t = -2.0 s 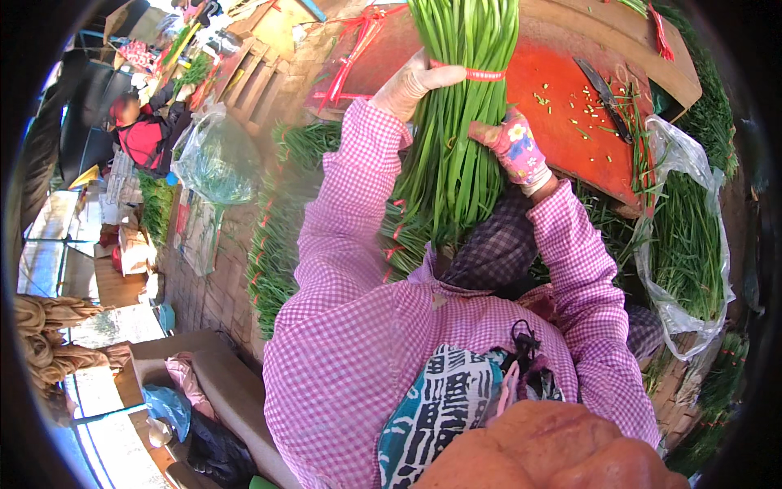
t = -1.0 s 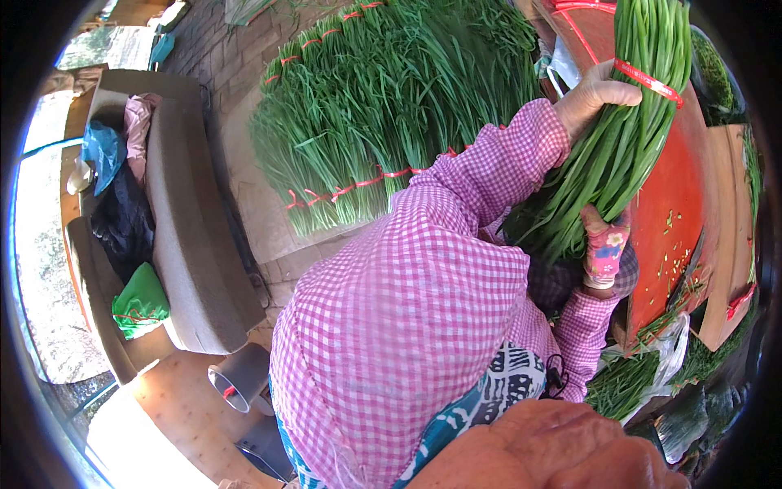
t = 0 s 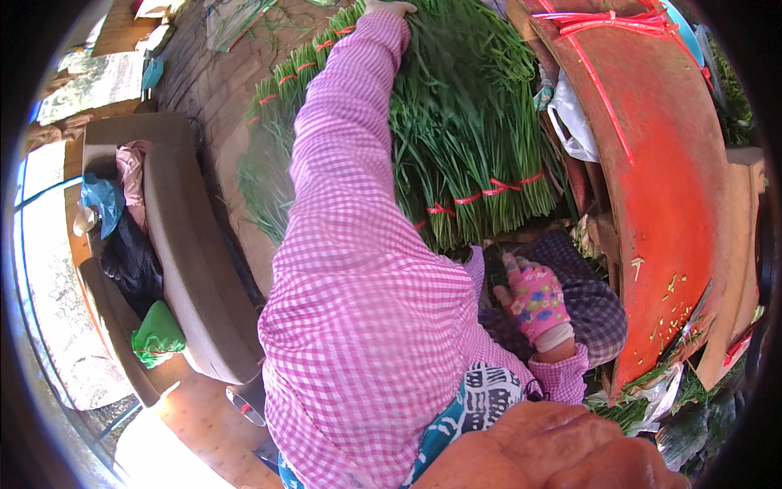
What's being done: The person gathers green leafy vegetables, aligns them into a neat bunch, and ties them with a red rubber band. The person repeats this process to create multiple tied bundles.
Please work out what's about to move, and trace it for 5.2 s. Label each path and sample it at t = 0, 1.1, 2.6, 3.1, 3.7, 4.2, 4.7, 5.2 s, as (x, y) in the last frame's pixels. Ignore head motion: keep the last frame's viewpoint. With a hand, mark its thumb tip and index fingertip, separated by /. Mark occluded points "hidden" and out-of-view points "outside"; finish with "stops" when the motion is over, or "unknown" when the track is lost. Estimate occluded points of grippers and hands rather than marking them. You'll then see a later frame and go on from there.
tied bundle of green chives: (442, 59) (461, 51) hidden hidden hidden hidden hidden hidden
red tie strip: hidden hidden (653, 174) (672, 254) (685, 284) stops
left hand: (412, 10)/(376, 0) (424, 21)/(400, 18) (586, 72)/(598, 54) (570, 22)/(572, 15) (667, 114)/(678, 116) (625, 392)/(620, 403) (586, 416)/(584, 426) (586, 416)/(585, 420)
right hand: (497, 291)/(508, 255) (503, 289)/(512, 256) (666, 238)/(667, 232) (660, 313)/(662, 306) (576, 387)/(597, 389) (563, 438)/(582, 449) (584, 446)/(587, 446) (589, 450)/(593, 453)

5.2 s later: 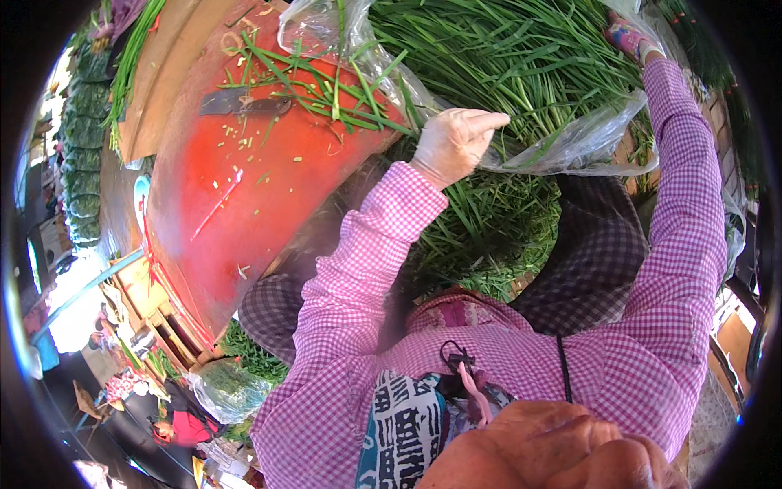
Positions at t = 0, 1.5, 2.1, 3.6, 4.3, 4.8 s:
loose bunch of green chives: (519, 51) (444, 88) (434, 108) (401, 132) (404, 136) (397, 131)
left hand: (492, 130)/(504, 120) (439, 104)/(467, 91) (428, 120)/(448, 105) (420, 170)/(439, 156) (407, 174)/(432, 147) (403, 176)/(427, 153)
right hand: (593, 15)/outside (464, 167)/(494, 112) (452, 166)/(485, 115) (453, 192)/(456, 170) (447, 205)/(466, 173) (431, 193)/(435, 158)

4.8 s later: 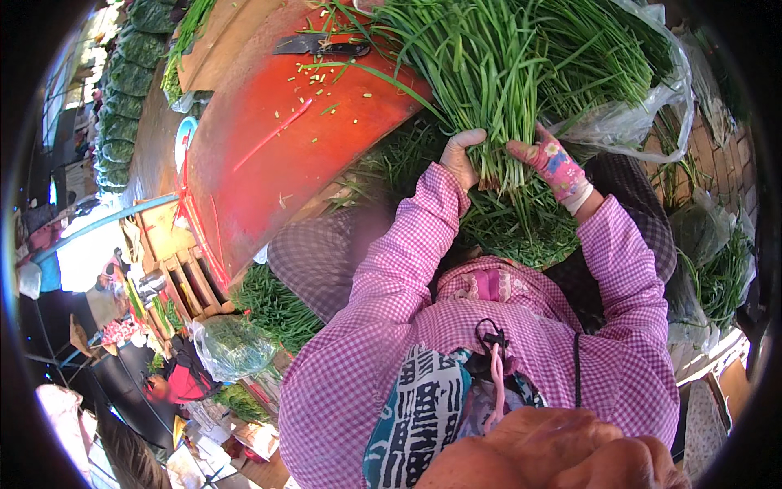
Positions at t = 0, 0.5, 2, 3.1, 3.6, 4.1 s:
loose bunch of green chives: (483, 83) (476, 76) (422, 131) (393, 134) (307, 119) (257, 139)
left hand: (476, 132)/(497, 120) (474, 168)/(488, 132) (397, 244)/(422, 197) (381, 251)/(384, 194) (305, 190)/(297, 126) (171, 122)/(168, 80)
right hand: (505, 144)/(508, 121) (490, 174)/(502, 127) (501, 68)/(493, 49) (458, 47)/(434, 22) outside (162, 71)/(162, 63)

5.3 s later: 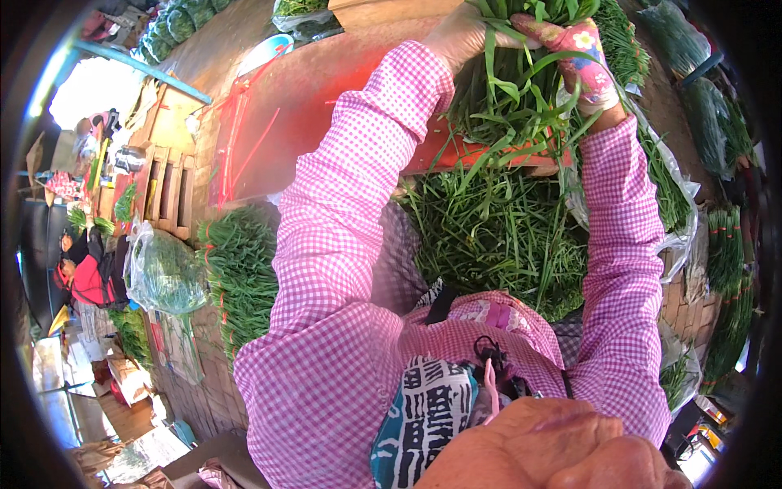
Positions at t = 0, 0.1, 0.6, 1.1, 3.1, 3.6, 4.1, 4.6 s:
loose bunch of green chives: (513, 76) (512, 82) (514, 80) (523, 113) (583, 136) (538, 226) (505, 246) (453, 216)
left hand: (537, 42)/(540, 18) (532, 48)/(541, 22) (541, 55)/(546, 21) (506, 13)/(529, 5) (585, 204)/(617, 235) (559, 260)/(577, 273) (474, 302)/(485, 275) (393, 287)/(408, 241)
right hand: (522, 27)/(505, 16) (526, 26)/(524, 2) (521, 52)/(516, 38) (529, 31)/(526, 25) (660, 137)/(671, 122) (567, 306)/(562, 293) (566, 242)/(570, 221) (566, 243)/(584, 214)

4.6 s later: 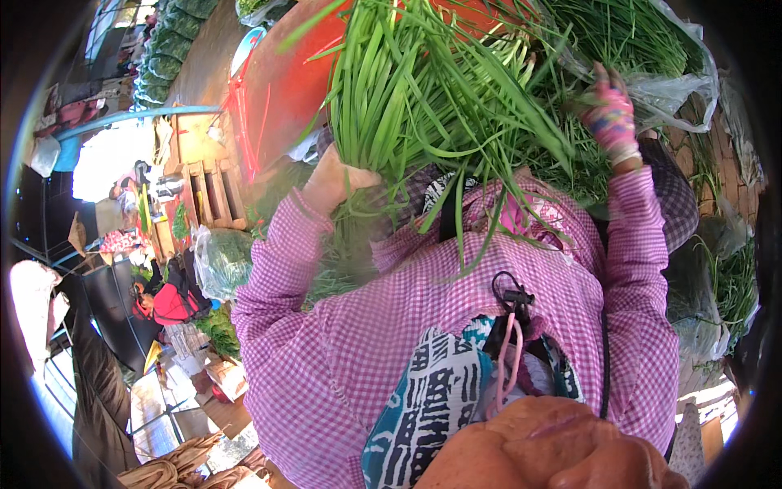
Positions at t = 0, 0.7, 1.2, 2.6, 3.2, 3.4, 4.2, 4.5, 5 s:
loose bunch of green chives: (415, 98) (405, 119) (403, 118) (407, 124) (422, 129) (420, 130) (403, 140) (409, 135) (417, 133)
left hand: (379, 179)/(384, 135) (360, 197)/(359, 152) (364, 187)/(368, 152) (338, 145)/(370, 136) (348, 163)/(364, 130) (348, 153)/(371, 112) (342, 139)/(380, 116) (355, 128)/(406, 110) (372, 121)/(418, 108)
right hand: (576, 105)/(578, 68) (603, 72)/(594, 68) (457, 111)/(471, 83) (484, 103)/(486, 98) (502, 91)/(507, 74) (479, 105)/(486, 93) (528, 122)/(531, 115) (485, 108)/(475, 100) (491, 113)/(495, 101)

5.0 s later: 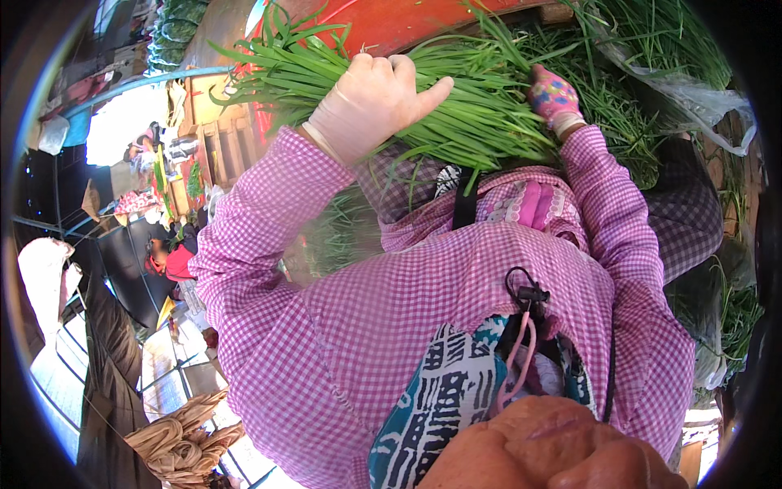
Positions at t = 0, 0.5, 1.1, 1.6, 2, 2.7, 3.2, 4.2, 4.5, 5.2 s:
loose bunch of green chives: (446, 104) (429, 96) (442, 81) (436, 79) (451, 90) (455, 105) (458, 108) (473, 112) (477, 114) (470, 121)
left hand: (395, 88)/(448, 76) (357, 84)/(419, 66) (344, 97)/(368, 39) (371, 163)/(368, 113) (391, 170)/(385, 109) (400, 176)/(403, 122) (400, 180)/(400, 126) (421, 175)/(432, 111) (422, 171)/(432, 104) (414, 161)/(420, 89)
right hand: (526, 87)/(531, 75) (577, 97)/(585, 67) (578, 48)/(566, 48) (593, 40)/(584, 31) (545, 36)/(542, 22) (510, 70)/(507, 58) (595, 64)/(600, 53) (527, 76)/(522, 63) (562, 80)/(568, 64) (502, 85)/(507, 79)

